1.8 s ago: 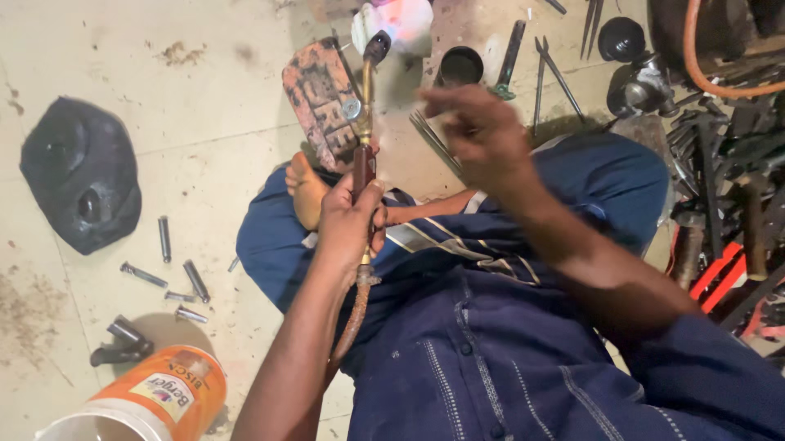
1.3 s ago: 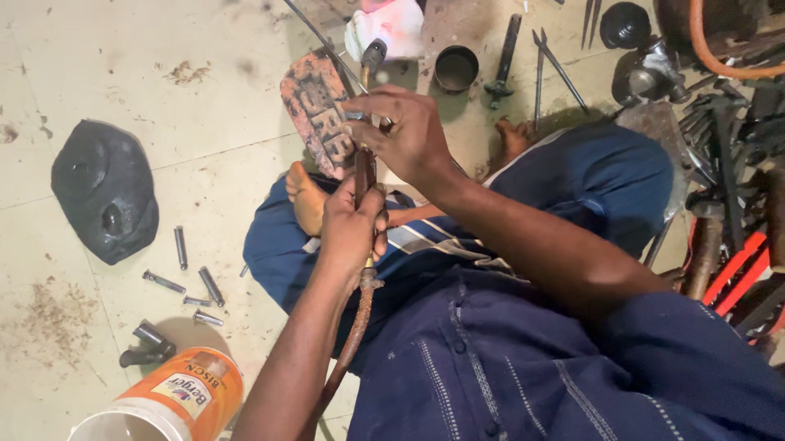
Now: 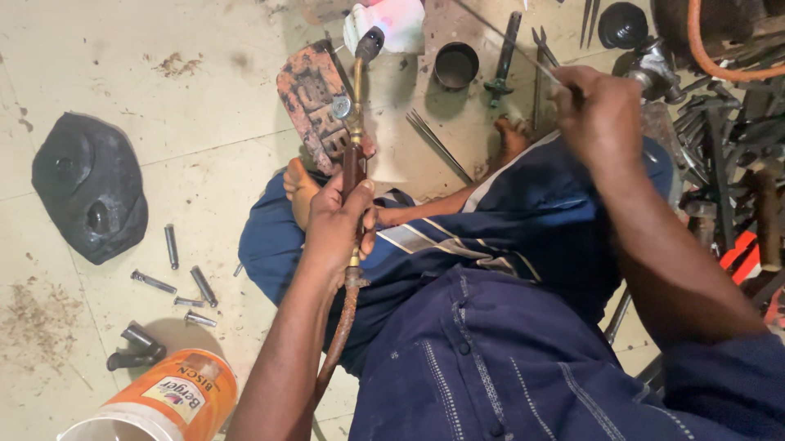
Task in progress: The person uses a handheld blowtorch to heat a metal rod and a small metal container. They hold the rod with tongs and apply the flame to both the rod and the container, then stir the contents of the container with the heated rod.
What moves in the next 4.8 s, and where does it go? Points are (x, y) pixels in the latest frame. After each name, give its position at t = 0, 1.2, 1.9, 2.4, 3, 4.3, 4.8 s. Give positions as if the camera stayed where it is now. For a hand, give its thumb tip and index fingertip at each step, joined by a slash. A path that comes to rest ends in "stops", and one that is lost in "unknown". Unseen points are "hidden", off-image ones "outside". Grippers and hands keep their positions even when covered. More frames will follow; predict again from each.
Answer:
long thin metal rod: (540, 67) (495, 67) (494, 63) (492, 63) (494, 67) (487, 65) (465, 62)
left hand: (368, 183)/(378, 176) (363, 183)/(368, 184) (361, 185)/(365, 187) (361, 184)/(369, 169) (359, 183)/(368, 169) (359, 184)/(366, 171) (364, 183)/(371, 165)
right hand: (558, 83)/(555, 70) (519, 83)/(508, 72) (522, 81)/(511, 72) (516, 81)/(504, 67) (512, 79)/(504, 71) (508, 80)/(497, 68) (478, 86)/(461, 65)

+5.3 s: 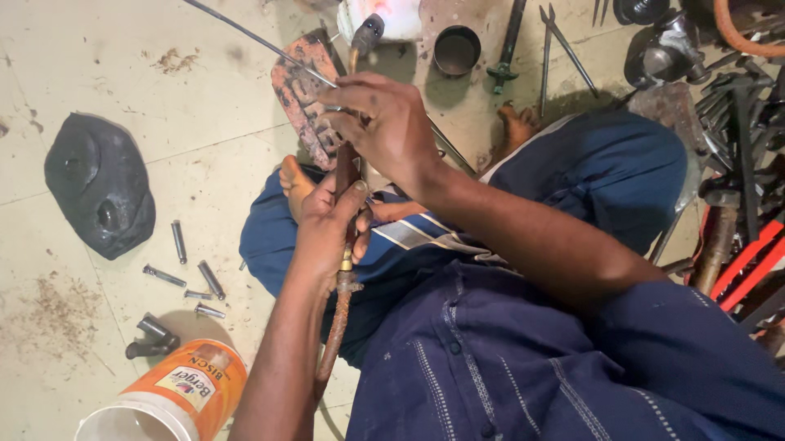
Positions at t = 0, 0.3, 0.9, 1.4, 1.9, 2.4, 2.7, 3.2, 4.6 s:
long thin metal rod: (313, 74) (291, 74) (494, 41) (507, 39) (505, 40) stops
left hand: (362, 183)/(365, 192) (363, 184)/(366, 192) (350, 184)/(359, 167) (350, 183)/(358, 175) (350, 184)/(359, 175) (351, 183)/(358, 178) (352, 184)/(360, 175) (351, 183)/(359, 177) (352, 184)/(361, 163)
right hand: (323, 115)/(317, 86) (329, 118)/(321, 98) (518, 53)/(499, 48) (543, 55)/(531, 47) (537, 53)/(525, 47) (535, 57)/(523, 49) stops

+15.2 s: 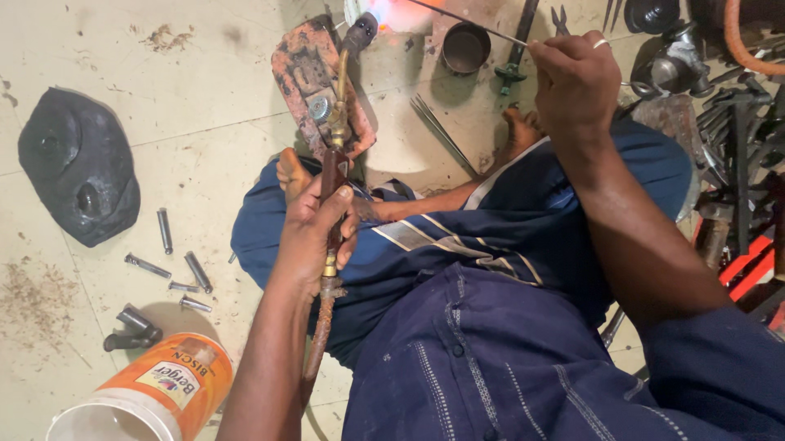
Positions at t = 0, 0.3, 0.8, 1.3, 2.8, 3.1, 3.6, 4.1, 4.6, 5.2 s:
left hand: (348, 189)/(357, 169) (349, 187)/(358, 175) (350, 187)/(360, 167) (349, 185)/(360, 175) (350, 186)/(359, 178) (349, 186)/(359, 169) (349, 186)/(359, 177) (350, 185)/(360, 173) (349, 186)/(358, 175) (333, 186)/(342, 161)

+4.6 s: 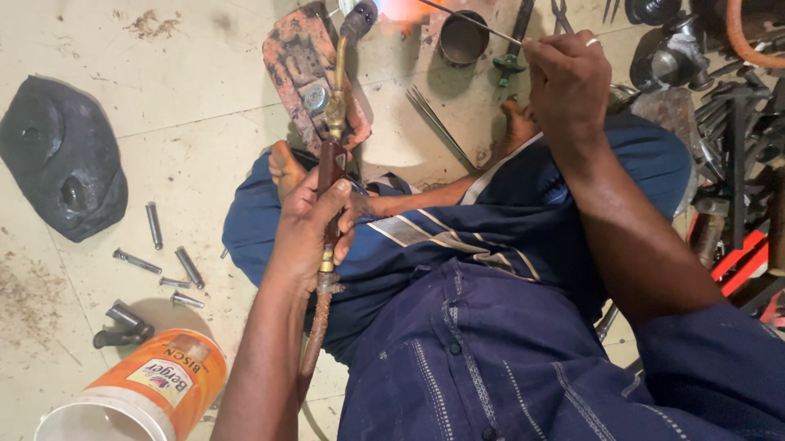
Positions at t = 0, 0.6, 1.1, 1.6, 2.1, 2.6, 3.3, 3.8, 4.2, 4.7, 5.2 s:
brass gas blowtorch with brown handle and hose: (332, 141) (318, 136) (330, 146) (331, 148) (330, 146) (332, 146) (332, 146) (325, 141) (330, 145) (328, 145) (283, 166)
long thin metal rod: (514, 42) (519, 42) (514, 40) (515, 38) (520, 38) (519, 38) (519, 36) (520, 38) (517, 36) (525, 36) (497, 104)
left hand: (346, 179)/(355, 169) (331, 180)/(340, 154) (343, 185)/(352, 169) (345, 186)/(356, 168) (343, 184)/(352, 166) (343, 185)/(353, 170) (343, 183)/(354, 168) (338, 183)/(348, 162) (343, 184)/(351, 177) (339, 185)/(349, 159) (306, 218)/(308, 173)
right hand: (536, 56)/(526, 50) (541, 55)/(531, 50) (537, 52)/(527, 47) (538, 52)/(525, 44) (541, 51)/(531, 43) (541, 52)/(530, 45) (540, 47)/(530, 41) (541, 51)/(531, 43) (539, 51)/(526, 43) (545, 50)/(539, 40) (524, 135)/(510, 117)

